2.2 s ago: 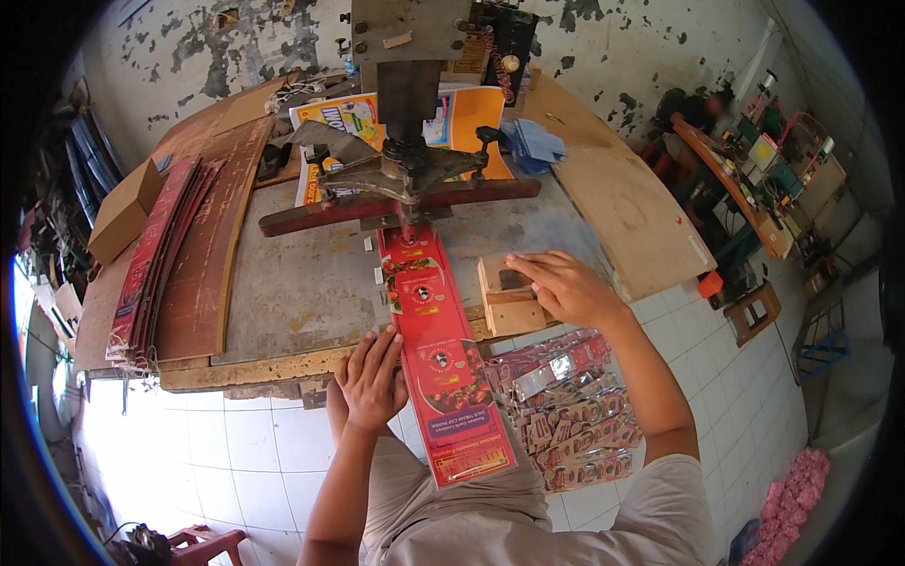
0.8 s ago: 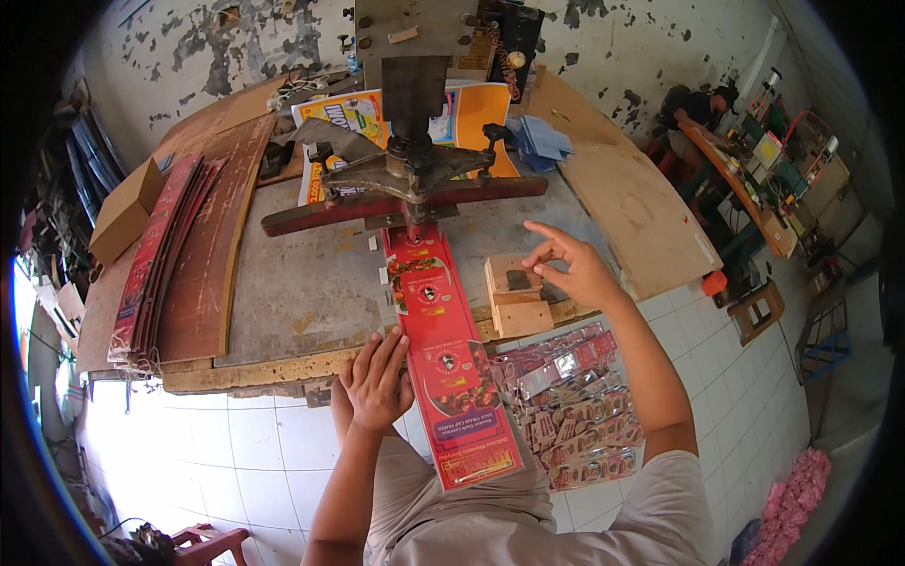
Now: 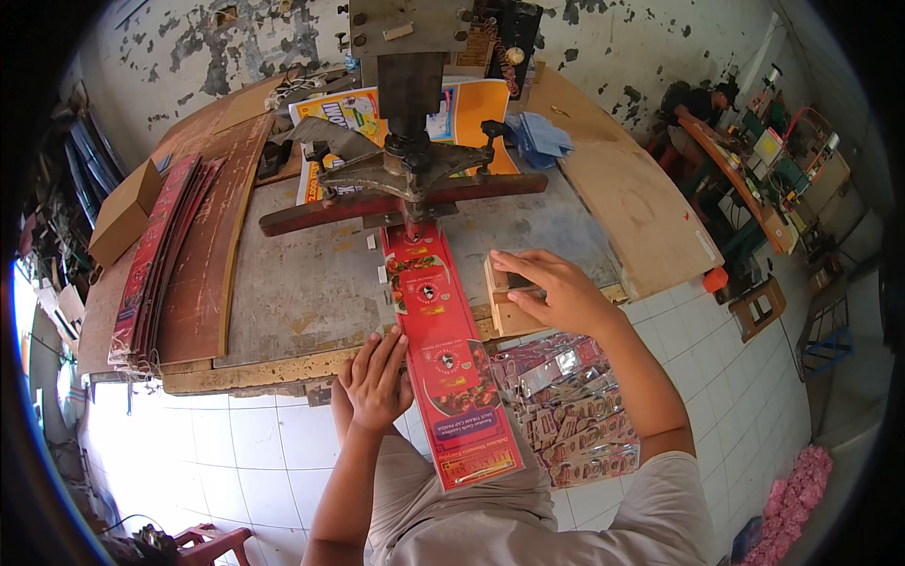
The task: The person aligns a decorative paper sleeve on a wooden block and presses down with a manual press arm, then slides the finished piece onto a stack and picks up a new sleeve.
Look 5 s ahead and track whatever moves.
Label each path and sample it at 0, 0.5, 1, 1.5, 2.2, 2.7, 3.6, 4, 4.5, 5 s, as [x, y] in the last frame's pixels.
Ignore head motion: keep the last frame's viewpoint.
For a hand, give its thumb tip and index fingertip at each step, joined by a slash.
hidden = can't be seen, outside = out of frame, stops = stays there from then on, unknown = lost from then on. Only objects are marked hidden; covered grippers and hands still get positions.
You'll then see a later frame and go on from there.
wooden block: [515, 294] [514, 295] [515, 291] [477, 322] [410, 249] [411, 257] [411, 256] [413, 255] [582, 258] [643, 242]
left hand: [398, 370]/[400, 338] [401, 369]/[400, 337] [410, 369]/[403, 333] [422, 367]/[410, 326] [425, 366]/[412, 326] [426, 368]/[414, 332] [422, 368]/[415, 334] [427, 368]/[414, 328] [414, 374]/[402, 346] [412, 373]/[402, 347]
right hand: [513, 297]/[494, 253] [508, 311]/[494, 272] [513, 340]/[510, 305] [495, 375]/[484, 336] [417, 281]/[406, 252] [424, 285]/[414, 256] [424, 283]/[421, 256] [427, 281]/[425, 256] [593, 287]/[597, 264] [585, 284]/[586, 265]

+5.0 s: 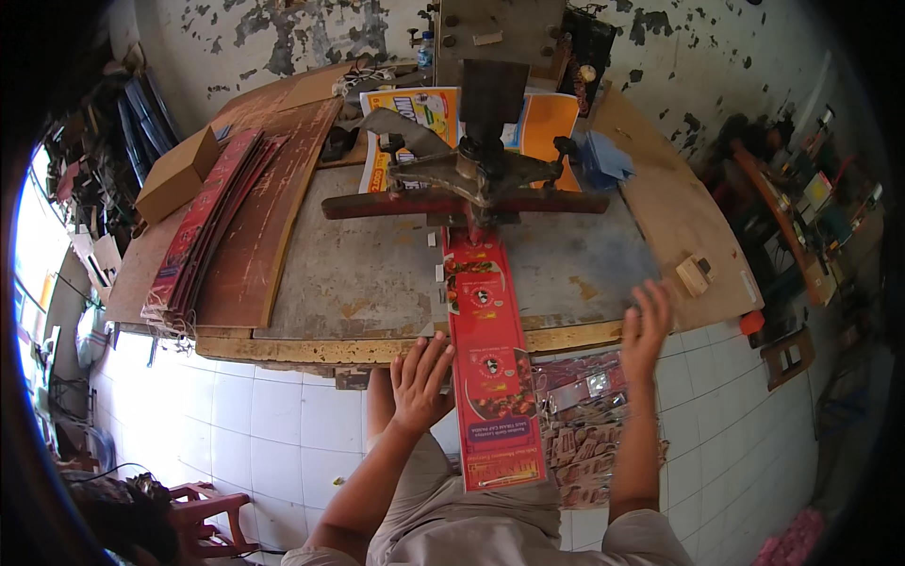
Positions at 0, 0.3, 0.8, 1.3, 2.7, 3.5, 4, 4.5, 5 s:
red printed paper sleeve: [491, 359] [491, 359] [491, 359] [491, 359] [482, 306] stops
right hand: [634, 309]/[638, 291] [603, 339]/[601, 309] [603, 341]/[599, 314] [565, 346]/[569, 323] [500, 309]/[505, 271] stops

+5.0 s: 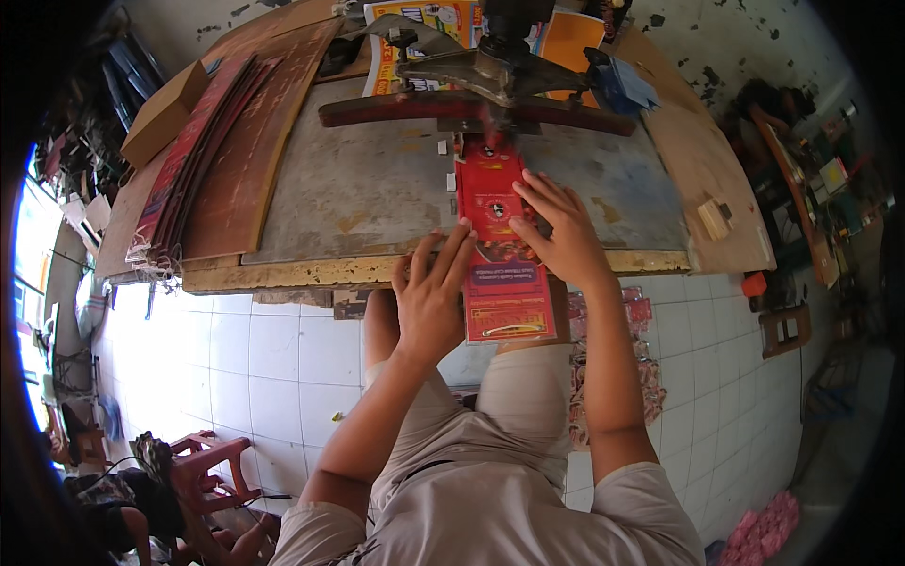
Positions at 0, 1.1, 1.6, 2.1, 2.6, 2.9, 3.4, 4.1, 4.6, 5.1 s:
wooden block: [714, 218] [714, 218] [714, 218] [714, 218] [714, 218] [714, 218] [707, 218] [591, 222] stops
clear plastic sheet: hidden hidden hidden hidden hidden hidden hidden [651, 206] [642, 198] [633, 193]

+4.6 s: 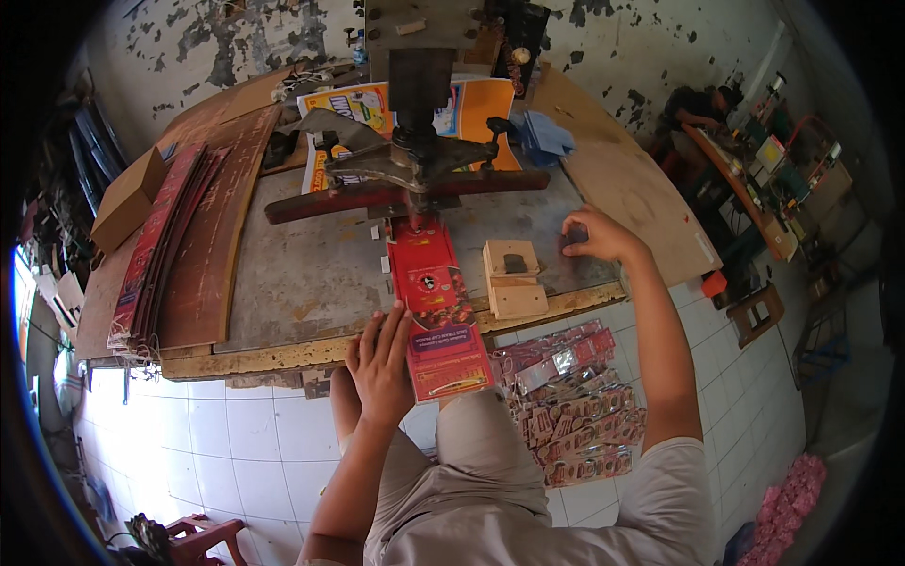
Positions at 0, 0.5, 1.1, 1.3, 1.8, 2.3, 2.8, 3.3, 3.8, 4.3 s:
clear plastic sheet: [570, 241] [560, 239] [551, 229] [547, 230] [549, 227] [553, 227] [611, 215] [506, 290] [487, 340] [446, 295]
left hand: [414, 352]/[403, 313] [415, 352]/[403, 312] [415, 351]/[404, 312] [414, 351]/[402, 312] [413, 350]/[404, 311] [410, 352]/[404, 311] [380, 364]/[386, 320] [479, 296]/[490, 289] [451, 293]/[463, 302] [422, 281]/[417, 259]
right hand: [564, 254]/[564, 232] [559, 255]/[552, 230] [534, 243]/[536, 221] [532, 245]/[535, 227] [533, 241]/[535, 221] [547, 229]/[551, 213] [599, 202]/[603, 169] [524, 269]/[525, 227] [531, 367]/[536, 355] [612, 211]/[629, 195]

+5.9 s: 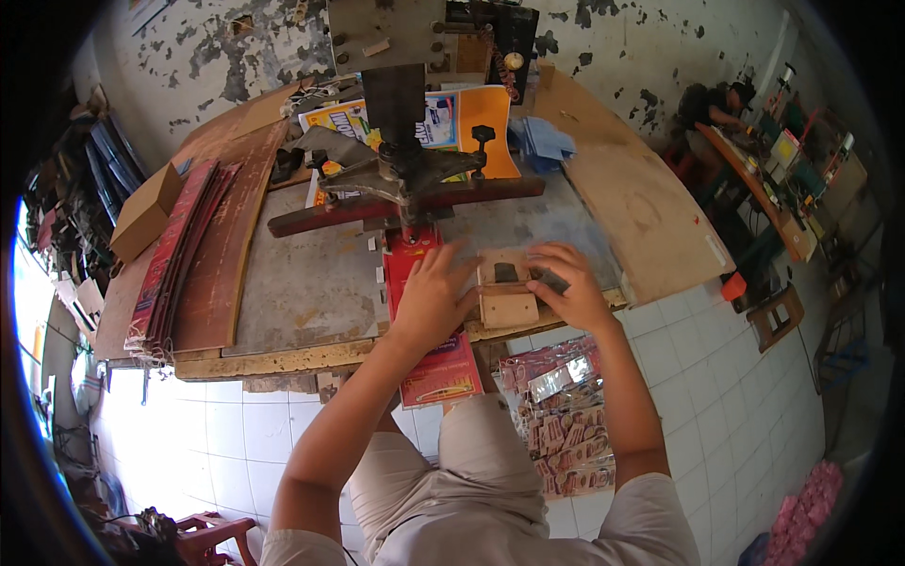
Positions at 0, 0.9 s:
left hand: [472, 287]/[474, 255] [452, 314]/[453, 283]

